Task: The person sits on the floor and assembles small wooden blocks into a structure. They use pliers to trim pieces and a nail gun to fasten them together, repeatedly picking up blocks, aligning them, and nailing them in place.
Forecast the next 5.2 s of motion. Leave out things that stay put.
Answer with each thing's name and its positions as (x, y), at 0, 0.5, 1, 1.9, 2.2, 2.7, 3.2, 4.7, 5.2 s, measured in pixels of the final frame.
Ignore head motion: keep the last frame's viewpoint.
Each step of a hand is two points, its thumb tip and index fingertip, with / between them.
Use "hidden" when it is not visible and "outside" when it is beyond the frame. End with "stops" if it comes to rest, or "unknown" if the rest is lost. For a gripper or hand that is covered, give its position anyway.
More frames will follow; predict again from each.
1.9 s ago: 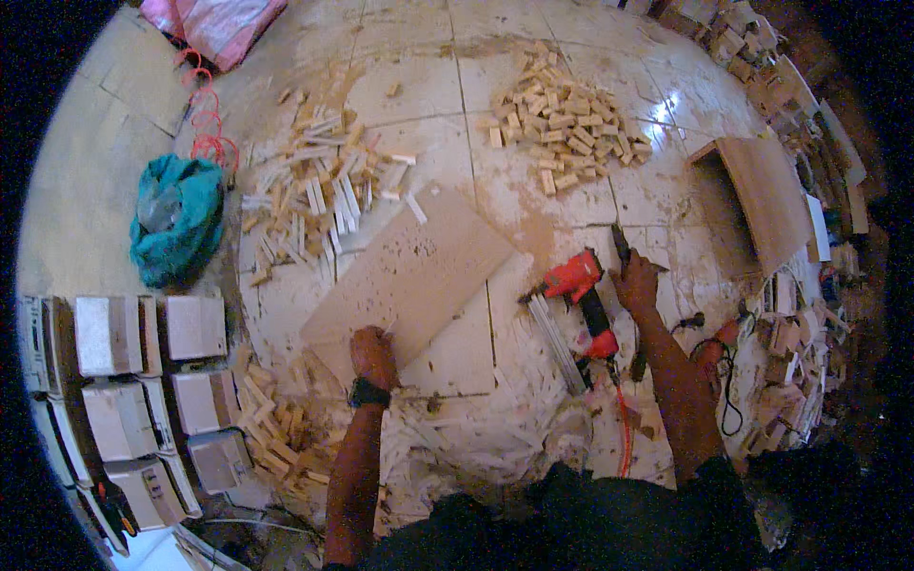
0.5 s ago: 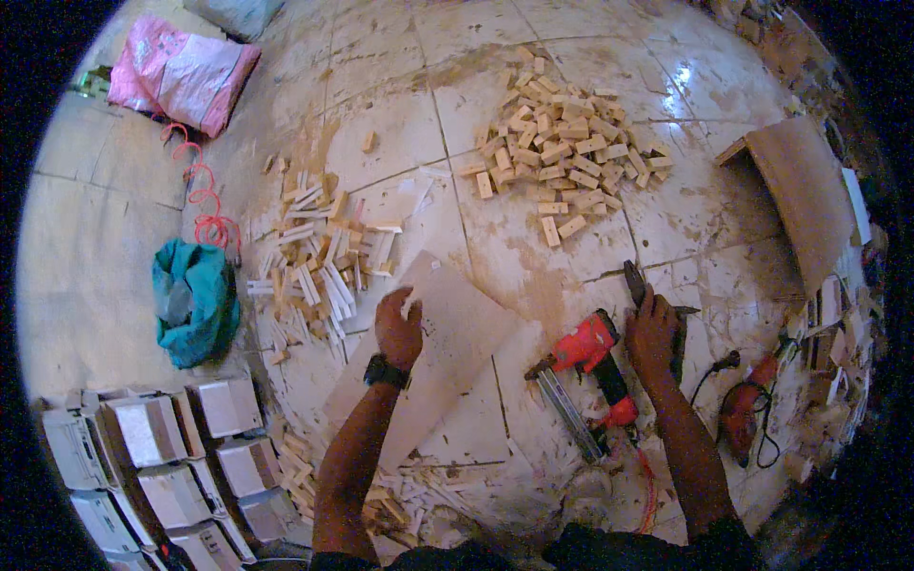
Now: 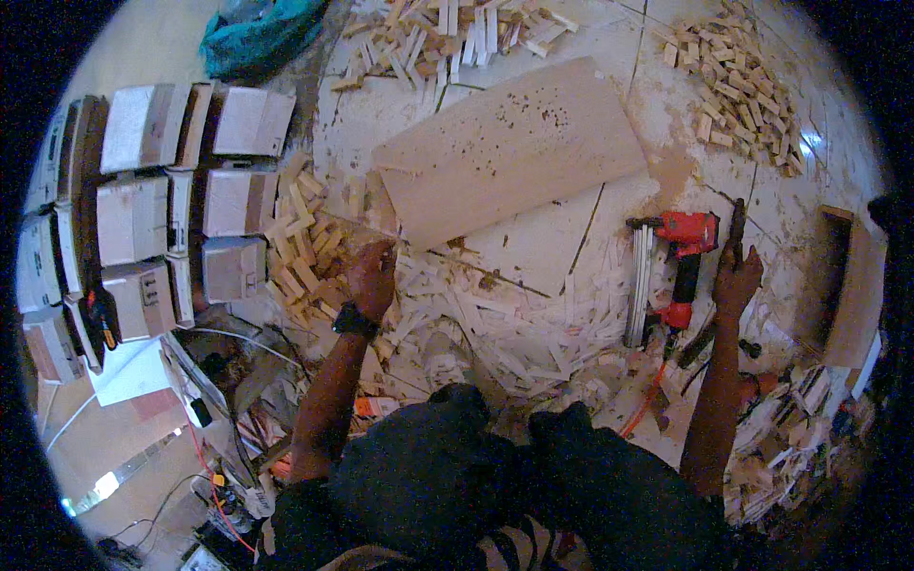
red pneumatic nail gun: (683, 243) (683, 243) (683, 243) (683, 243) (689, 237) (672, 241) (671, 240) (642, 295) (557, 244)
plywood board: (507, 151) (507, 151) (507, 151) (499, 185) stops
small wooden block: hidden hidden (475, 212) (517, 220) stops
left hand: (395, 258)/(393, 247) (399, 283)/(391, 266) (461, 186)/(461, 183) (497, 184)/(492, 182) (504, 192)/(498, 187) (563, 309)/(554, 289) (565, 307)/(559, 283) (490, 219)/(496, 211) (503, 217)/(509, 208)
right hand: (730, 250)/(751, 244) (650, 262)/(666, 234) (546, 222)/(570, 203) (604, 219)/(643, 198) (682, 254)/(712, 247) (669, 258)/(676, 247) (658, 263)/(654, 257) (615, 325)/(633, 290) (542, 278)/(553, 246)

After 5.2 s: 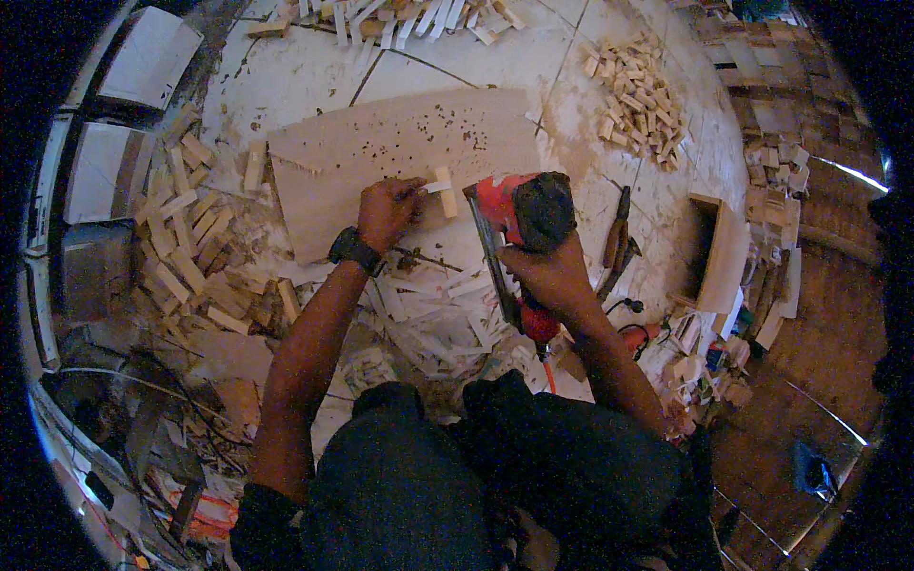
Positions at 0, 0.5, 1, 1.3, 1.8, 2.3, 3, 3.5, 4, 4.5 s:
red pneumatic nail gun: (523, 217) (493, 206) (491, 201) (487, 205) (586, 209) (579, 242) (550, 238) (525, 236) (508, 220) (496, 218)
left hand: (420, 193)/(422, 184) (425, 195)/(425, 186) (423, 194)/(425, 184) (422, 194)/(424, 185) (420, 192)/(418, 176) (383, 283)/(382, 275) (420, 227)/(410, 210) (416, 215)/(389, 174) (417, 215)/(391, 176) (422, 210)/(393, 172)
right hand: (502, 250)/(511, 219) (474, 237)/(479, 215) (475, 230)/(477, 210) (469, 234)/(460, 199) (553, 234)/(562, 214) (548, 271)/(560, 249) (525, 272)/(533, 252) (505, 266)/(514, 244) (484, 248)/(492, 227) (474, 247)/(479, 227)

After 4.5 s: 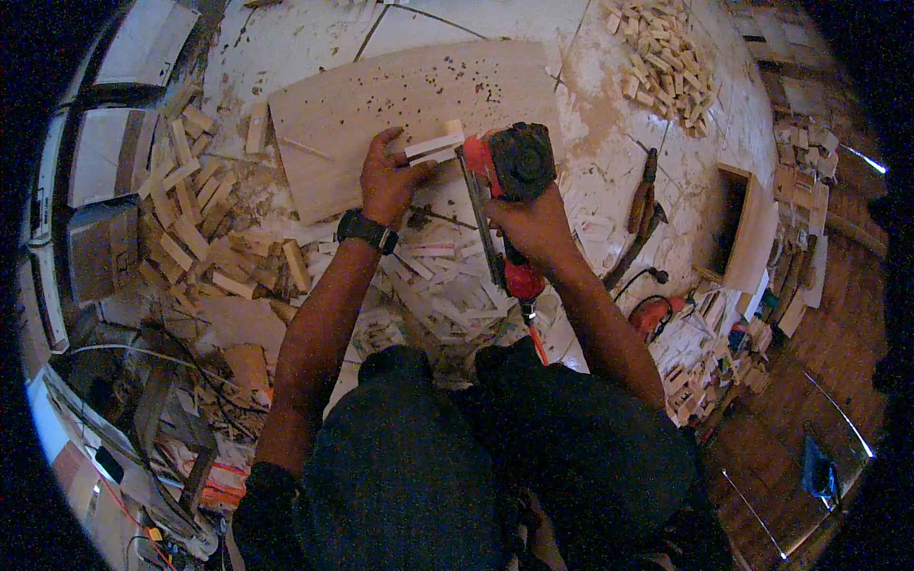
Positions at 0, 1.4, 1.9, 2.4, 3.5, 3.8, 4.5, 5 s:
red pneumatic nail gun: (508, 171) (605, 201) (615, 204) (614, 214) (605, 211) stops
left hand: (433, 166)/(402, 128) (259, 139)/(250, 128) (266, 138)/(248, 139) (218, 118)/(187, 122) (477, 172)/(462, 170) (483, 165)/(467, 168) (466, 174)/(474, 176) (461, 235)/(457, 224)
right hand: (487, 204)/(492, 182) (575, 221)/(589, 207) (584, 226)/(597, 208) (584, 232)/(592, 219) (576, 239)/(589, 215) (572, 238)/(583, 219) (574, 238)/(585, 220) (575, 240)/(586, 227)

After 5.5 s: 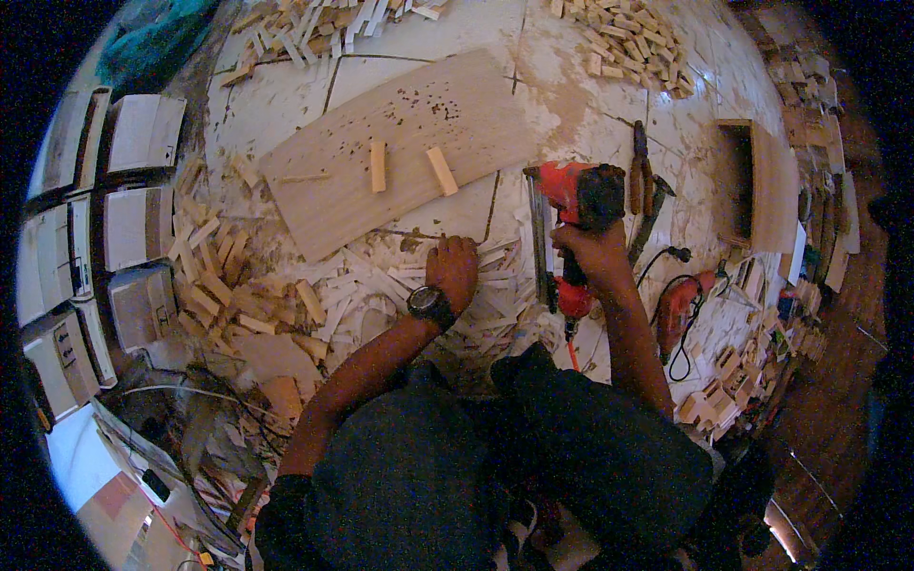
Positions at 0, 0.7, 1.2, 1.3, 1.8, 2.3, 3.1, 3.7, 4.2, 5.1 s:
red pneumatic nail gun: (580, 200) (549, 189) (491, 177) (482, 176) (479, 175) (477, 174) (569, 200) (532, 197) (496, 190) (490, 189)
left hand: (468, 257)/(464, 249) (400, 186)/(401, 184) (404, 185)/(400, 180) (406, 186)/(402, 180) (407, 185)/(404, 182) (408, 181)/(407, 178) (405, 266)/(404, 251) (421, 203)/(408, 195) (422, 202)/(404, 197) (419, 203)/(399, 197)
right hand: (555, 234)/(562, 210) (528, 226)/(535, 202) (482, 212)/(480, 179) (474, 212)/(470, 177) (463, 194)/(457, 172) (469, 211)/(469, 189) (542, 233)/(549, 212) (513, 236)/(521, 217) (481, 225)/(483, 204) (476, 222)/(479, 204)

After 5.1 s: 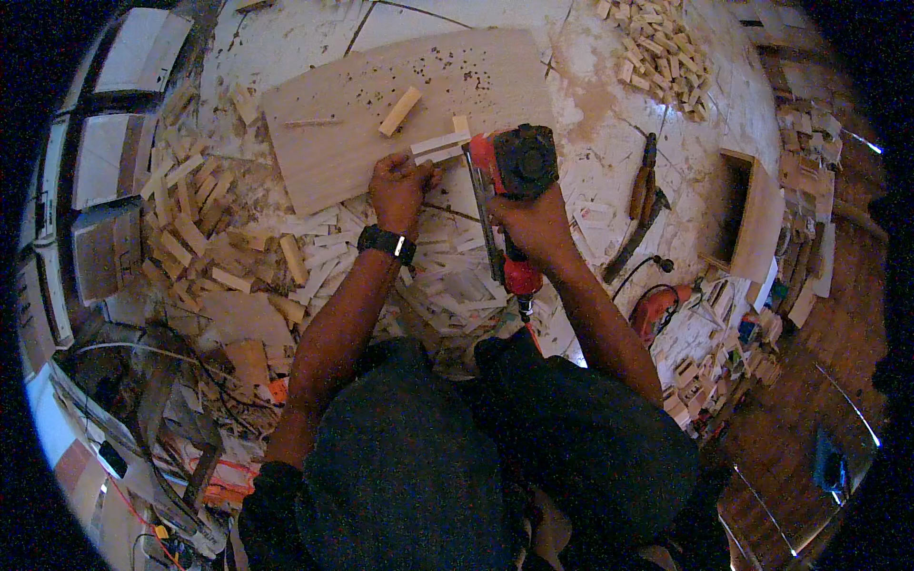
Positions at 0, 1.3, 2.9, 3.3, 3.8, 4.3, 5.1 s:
red pneumatic nail gun: (513, 170) (598, 188) (549, 185) (519, 154) (504, 144) (525, 145) (577, 186)
small wooden block: (400, 111) (402, 109) (456, 140) stops
left hand: (426, 169)/(404, 160) (415, 129)/(386, 115) (433, 143)/(429, 144) (437, 140)/(429, 141) (439, 136)/(433, 141) (442, 134)/(433, 139) (430, 197)/(423, 194)
right hand: (492, 200)/(498, 182) (566, 210)/(578, 194) (529, 219)/(538, 202) (499, 185)/(503, 159) (485, 170)/(487, 144) (502, 174)/(509, 151) (550, 215)/(557, 197)

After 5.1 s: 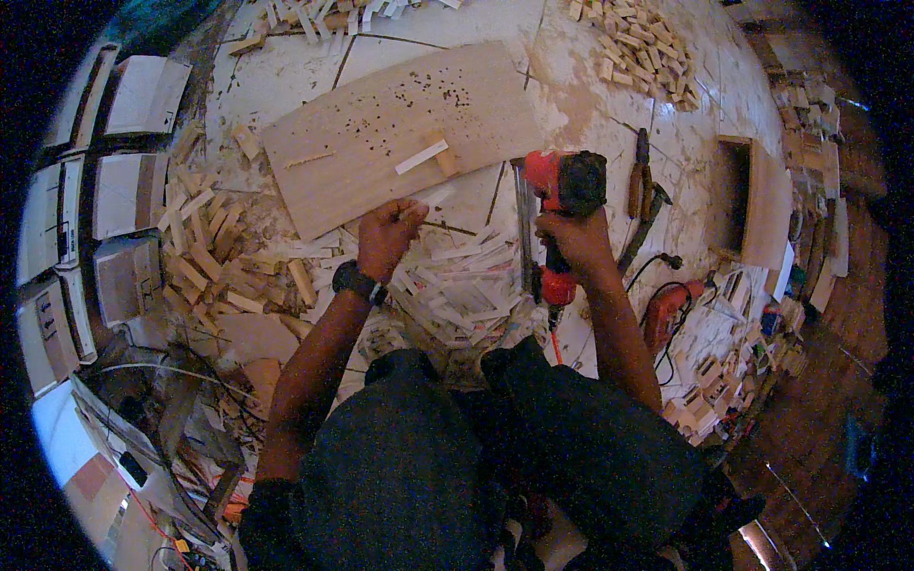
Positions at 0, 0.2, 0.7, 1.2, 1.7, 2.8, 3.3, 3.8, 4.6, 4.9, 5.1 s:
red pneumatic nail gun: (564, 188) (549, 185) (508, 181) (496, 172) (483, 169) (584, 182) (590, 191) (585, 184) (589, 194) (583, 191) (561, 186)
thin white strip: (428, 201) (430, 170) (429, 165) (429, 164) (427, 165) hidden hidden hidden hidden hidden hidden
thin white strip: hidden hidden hidden hidden hidden hidden hidden hidden hidden (442, 189) (428, 160)
left hand: (425, 215)/(419, 212) (432, 182)/(425, 186) (434, 176)/(424, 188) (435, 174)/(416, 191) (434, 183)/(414, 178) (272, 154)/(254, 153) (204, 175)/(192, 179) (434, 159)/(417, 154) (477, 244)/(473, 233) (446, 201)/(443, 194) (424, 171)/(422, 162)
right hand: (540, 221)/(546, 202) (527, 217)/(534, 196) (493, 209)/(497, 185) (480, 200)/(483, 176) (466, 195)/(466, 167) (557, 210)/(567, 190) (562, 218)/(571, 197) (558, 216)/(567, 200) (561, 223)/(570, 201) (554, 224)/(564, 205) (536, 221)/(546, 202)

